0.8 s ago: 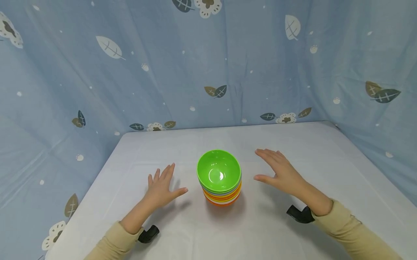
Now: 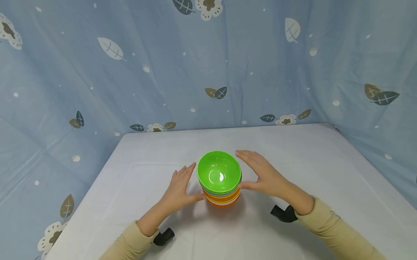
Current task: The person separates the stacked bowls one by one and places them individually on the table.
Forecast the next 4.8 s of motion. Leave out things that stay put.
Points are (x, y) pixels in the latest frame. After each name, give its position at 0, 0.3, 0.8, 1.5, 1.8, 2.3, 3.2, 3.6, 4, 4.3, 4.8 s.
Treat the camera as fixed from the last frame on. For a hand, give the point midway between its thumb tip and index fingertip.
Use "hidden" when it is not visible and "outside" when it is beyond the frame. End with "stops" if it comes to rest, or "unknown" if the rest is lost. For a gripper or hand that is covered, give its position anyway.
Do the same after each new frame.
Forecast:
green plastic bowl: (219, 172) (219, 172) (219, 172) (219, 172) (220, 172) (221, 169) (230, 157) (235, 153) (242, 149) (249, 150) (258, 149)
left hand: (199, 180) (204, 181) (207, 180) (209, 182) unknown
right hand: (235, 171) (230, 173) (226, 173) (224, 173) (224, 173) (227, 168) (238, 156) (242, 152) (249, 149) (256, 149) (266, 148)

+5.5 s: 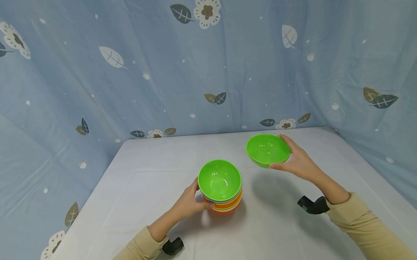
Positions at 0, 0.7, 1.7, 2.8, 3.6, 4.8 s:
green plastic bowl: (268, 150) (275, 151) (280, 149) (288, 147) (293, 148) (295, 148)
right hand: (276, 150) (282, 149) (287, 148) (296, 145) (300, 146) (302, 149)

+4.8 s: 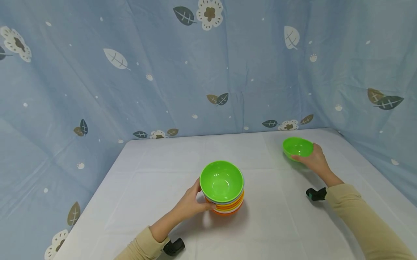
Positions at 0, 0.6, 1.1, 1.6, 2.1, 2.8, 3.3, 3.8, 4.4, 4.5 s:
right hand: (304, 150) (304, 149) (304, 148) (302, 144) (284, 146) (251, 169) (237, 181) (230, 182) (226, 182) (226, 182)

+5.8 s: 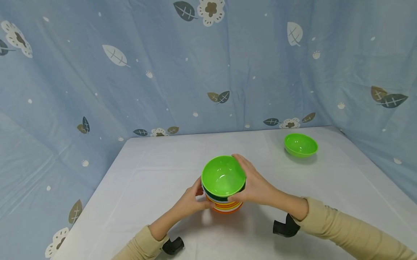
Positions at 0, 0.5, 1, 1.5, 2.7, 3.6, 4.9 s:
green plastic bowl: (223, 176) (226, 170) (229, 163) (233, 154) (247, 143) (252, 146) (256, 148)
right hand: (229, 177) (231, 170) (235, 163) (240, 155) (253, 144) (258, 147) (263, 150)

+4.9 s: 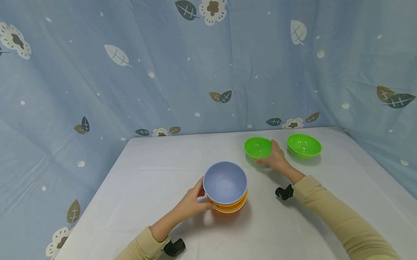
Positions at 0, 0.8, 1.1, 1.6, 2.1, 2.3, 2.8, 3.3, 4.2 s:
blue plastic bowl: (225, 183) (225, 183) (225, 183) (225, 183) (225, 183) (225, 183) (225, 182) (225, 182) (218, 165)
left hand: (212, 190) (212, 190) (212, 190) (212, 190) (212, 189) (210, 185) (214, 182) (216, 183) (209, 165)
right hand: (265, 150) (267, 149) (262, 153) (251, 163) (244, 180) (242, 186) (237, 192) stops

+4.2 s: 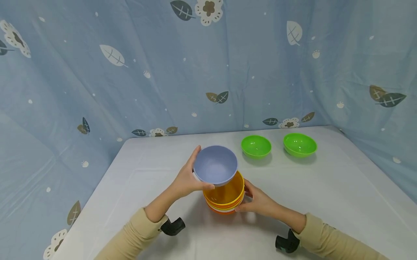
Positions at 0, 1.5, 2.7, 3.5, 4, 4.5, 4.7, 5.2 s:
blue plastic bowl: (215, 165) (206, 148) (206, 151) (210, 150) (212, 148) stops
left hand: (206, 165) (198, 148) (198, 150) (200, 152) (201, 150) stops

